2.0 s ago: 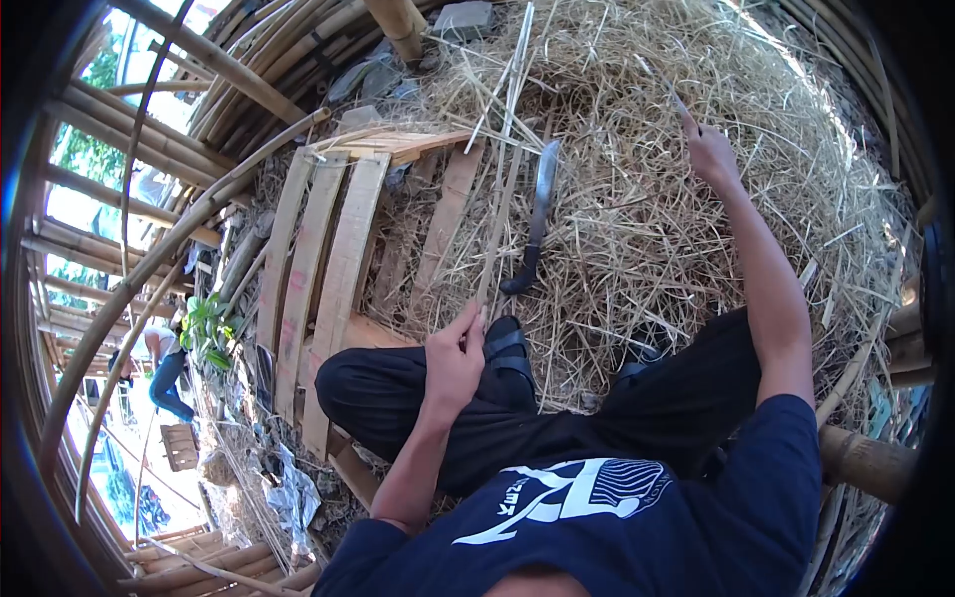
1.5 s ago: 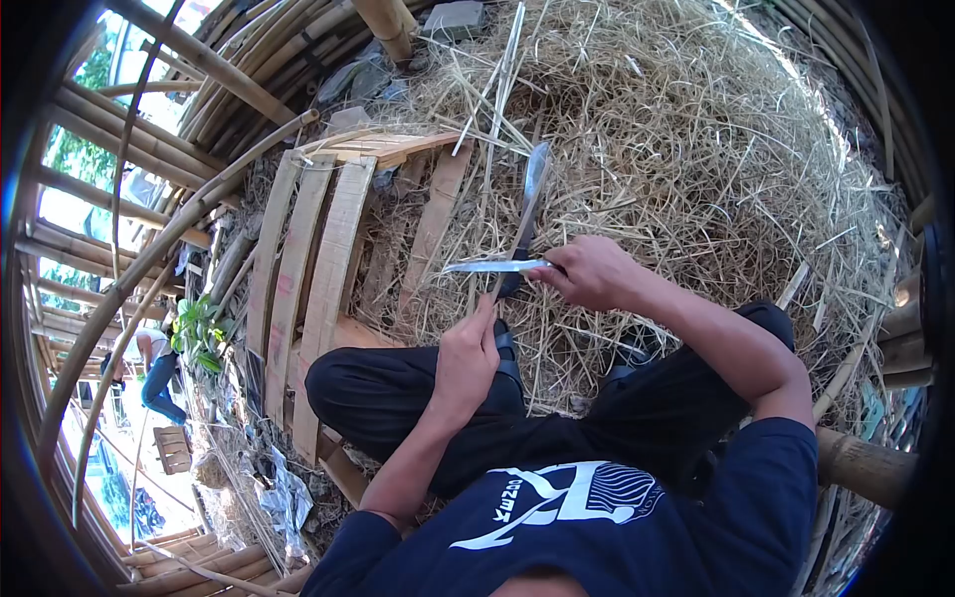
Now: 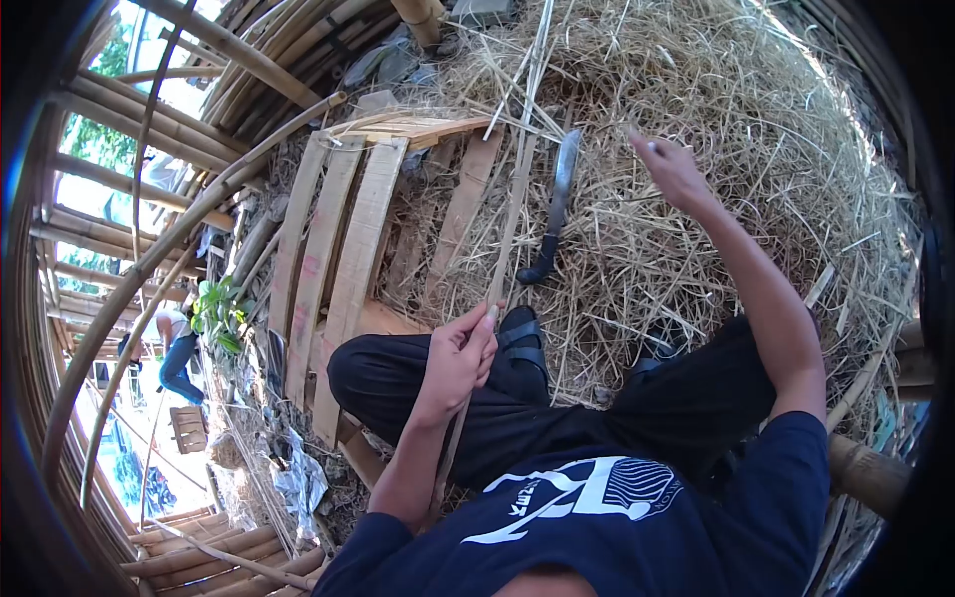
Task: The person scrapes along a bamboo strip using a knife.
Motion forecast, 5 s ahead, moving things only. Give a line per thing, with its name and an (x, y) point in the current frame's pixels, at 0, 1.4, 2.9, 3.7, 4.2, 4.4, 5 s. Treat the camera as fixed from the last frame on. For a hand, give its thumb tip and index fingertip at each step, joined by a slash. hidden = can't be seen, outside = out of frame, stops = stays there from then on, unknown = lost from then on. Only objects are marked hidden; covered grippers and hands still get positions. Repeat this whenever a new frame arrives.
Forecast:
long thin bamboo strip: (495, 291) (614, 269) (537, 271) (528, 271) (524, 292) (514, 295) (533, 291)
small knife with black handle: (639, 139) (719, 89) (544, 281) (542, 245) (549, 274) (674, 116) (550, 280)
left hand: (490, 318)/(504, 309) (578, 336)/(596, 349) (538, 292)/(537, 312) (528, 293)/(529, 312) (530, 293)/(531, 308) (513, 316)/(515, 335) (534, 302)/(529, 317)
right hand: (630, 134)/(654, 174) (690, 77)/(700, 98) (562, 285)/(580, 285) (570, 246)/(583, 252) (567, 276)/(581, 274) (672, 134)/(675, 160) (565, 286)/(591, 291)

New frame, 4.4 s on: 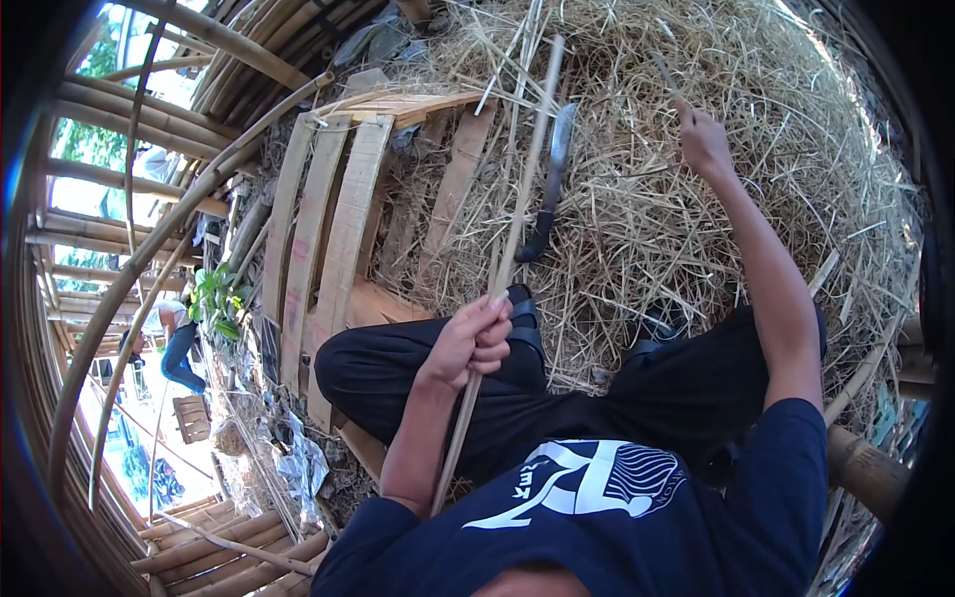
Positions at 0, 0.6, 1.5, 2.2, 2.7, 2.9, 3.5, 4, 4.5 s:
long thin bamboo strip: (503, 276) (525, 272) (505, 267) (523, 277) (533, 260) (542, 252) (554, 264) (521, 273) (543, 257)
small knife with black handle: (673, 90) (542, 259) (529, 248) (692, 100) (566, 215) (554, 267) (569, 276) (633, 132) (564, 266)
left hand: (502, 298)/(505, 318) (526, 283)/(521, 298) (504, 301)/(504, 322) (505, 349)/(507, 368) (518, 299)/(533, 306) (525, 291)/(534, 262) (540, 302)/(548, 273) (508, 319)/(510, 284) (531, 300)/(530, 269)
right hand: (671, 108)/(675, 135) (557, 266)/(586, 271) (553, 252)/(576, 256) (696, 112)/(704, 130) (588, 225)/(612, 237) (577, 275)/(600, 282) (587, 280)/(608, 282) (643, 150)/(649, 179) (582, 272)/(603, 269)

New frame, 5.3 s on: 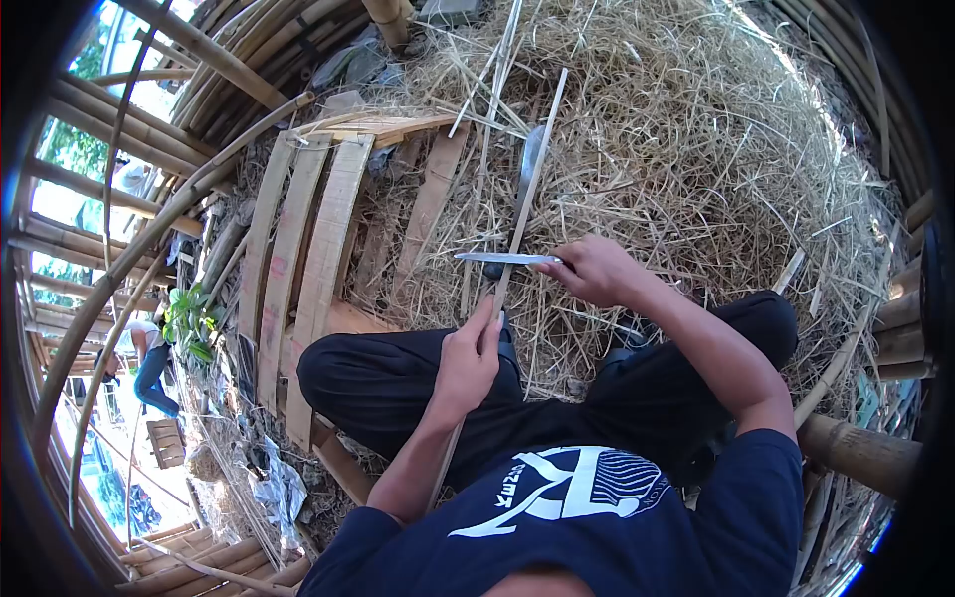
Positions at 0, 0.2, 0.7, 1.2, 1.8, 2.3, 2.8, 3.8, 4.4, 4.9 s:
long thin bamboo strip: (503, 284) (504, 293) (525, 303) (555, 279) (511, 285) (503, 299) (507, 290) (549, 281) (521, 273) (520, 324)
small knife with black handle: (527, 260) (536, 257) (601, 171) (600, 159) (542, 250) (579, 165) (538, 261) (610, 144) (536, 277) (666, 124)
left hand: (497, 322)/(490, 294) (498, 325)/(495, 300) (505, 372)/(512, 348) (544, 318)/(554, 305) (509, 309)/(508, 280) (496, 343)/(493, 313) (499, 324)/(497, 296) (542, 323)/(542, 296) (519, 299)/(519, 291) (510, 355)/(507, 334)
right hand: (543, 265)/(563, 270) (554, 256)/(573, 257) (585, 166)/(598, 203) (580, 175)/(586, 202) (559, 250)/(577, 249) (596, 180)/(599, 192) (563, 258)/(573, 260) (589, 158)/(592, 180) (558, 279)/(579, 276) (679, 139)/(675, 154)

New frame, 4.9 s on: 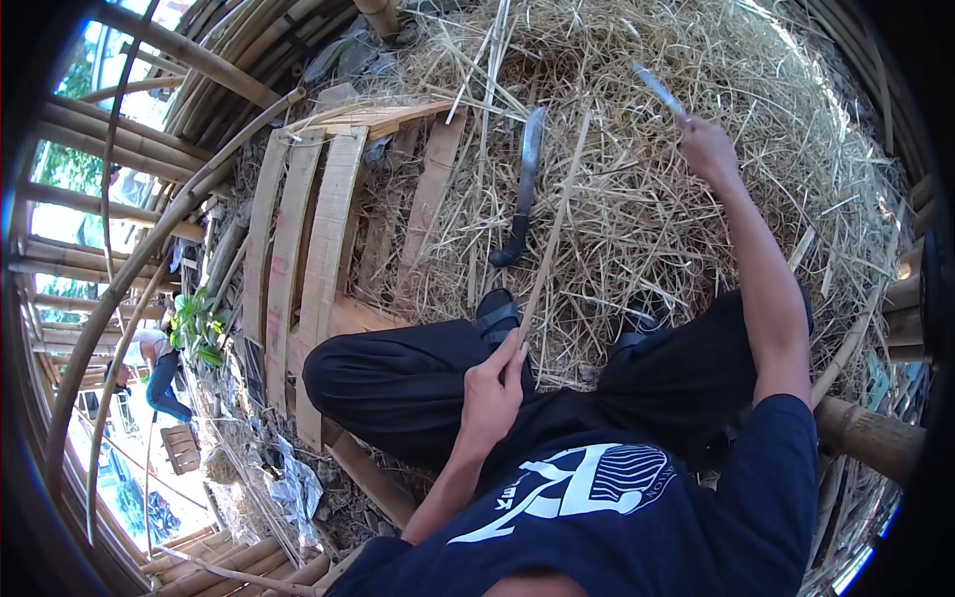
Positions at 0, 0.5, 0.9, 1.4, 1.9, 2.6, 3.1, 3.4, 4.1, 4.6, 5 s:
long thin bamboo strip: (528, 313) (550, 287) (551, 243) (532, 247) (508, 254) (516, 264) (513, 269) (554, 271) (502, 266) (500, 289) (495, 271)
small knife with black handle: (670, 101) (600, 154) (566, 176) (561, 225) (529, 242) (571, 194) (562, 164) (602, 132) (519, 238) (605, 140) (524, 238)
left hand: (519, 347)/(516, 324) (543, 325)/(553, 310) (552, 254)/(558, 236) (535, 259)/(548, 252) (508, 273)/(519, 256) (515, 277)/(524, 262) (516, 282)/(524, 263) (532, 309)/(545, 296) (501, 296)/(502, 275) (492, 334)/(500, 316) (487, 311)/(489, 287)
right hand: (684, 116)/(681, 132) (574, 177)/(588, 200) (583, 191)/(604, 202) (583, 227)/(601, 228) (555, 244)/(571, 252) (587, 198)/(611, 204) (547, 190)/(553, 214) (566, 160)/(578, 181) (546, 249)/(558, 248) (616, 163)/(626, 178) (545, 247)/(555, 254)

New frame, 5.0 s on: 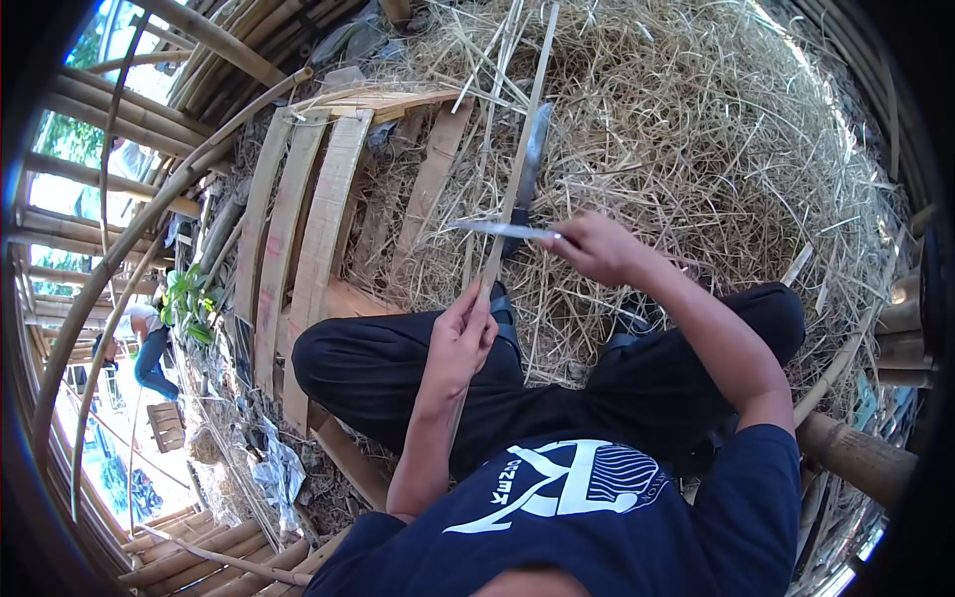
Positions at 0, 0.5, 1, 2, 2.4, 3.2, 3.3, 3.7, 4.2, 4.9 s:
long thin bamboo strip: (492, 263) (506, 273) (501, 263) (500, 261) (502, 264) (489, 257) (494, 260) (499, 286) (499, 256) (548, 264)
small knife with black handle: (524, 231) (543, 234) (529, 223) (522, 237) (520, 251) (514, 217) (505, 239) (587, 156) (542, 195) (606, 137)
left hand: (482, 302)/(485, 278) (504, 304)/(501, 271) (495, 311)/(488, 272) (500, 298)/(490, 265) (506, 277)/(504, 283) (490, 290)/(493, 301) (499, 285)/(499, 299) (499, 315)/(491, 324) (503, 280)/(514, 287) (505, 352)/(528, 363)
right hand: (544, 241)/(554, 249) (566, 231)/(581, 234) (547, 237)/(559, 240) (539, 246)/(556, 252) (537, 259)/(556, 263) (537, 226)/(551, 239) (528, 250)/(539, 255) (599, 172)/(607, 193) (536, 215)/(548, 228) (575, 149)/(577, 173)

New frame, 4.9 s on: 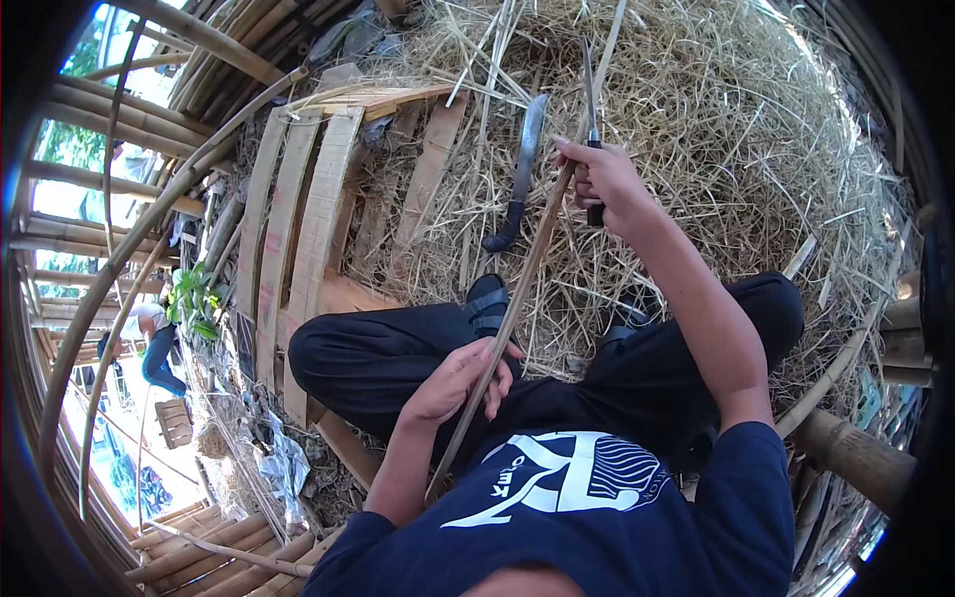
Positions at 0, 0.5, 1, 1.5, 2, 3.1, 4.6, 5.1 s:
long thin bamboo strip: (534, 257) (395, 192) (497, 93) (569, 94) (427, 118) outside (500, 230) (503, 232)
small knife with black handle: (592, 127) (611, 132) (633, 101) (612, 101) (486, 106) (652, 14) (525, 209) (511, 245)
left hand: (492, 345)/(517, 356) (382, 297)/(402, 294) (432, 201)/(436, 180) (467, 211)/(483, 217) (288, 194)/(285, 167) (427, 151)/(416, 89) (497, 247)/(513, 247) (501, 252)/(511, 255)
right hand: (561, 140)/(564, 164) (601, 104)/(579, 127) (624, 91)/(589, 117) (564, 104)/(553, 125) (510, 122)/(500, 72) outside (536, 230)/(552, 235) (537, 258)/(550, 257)

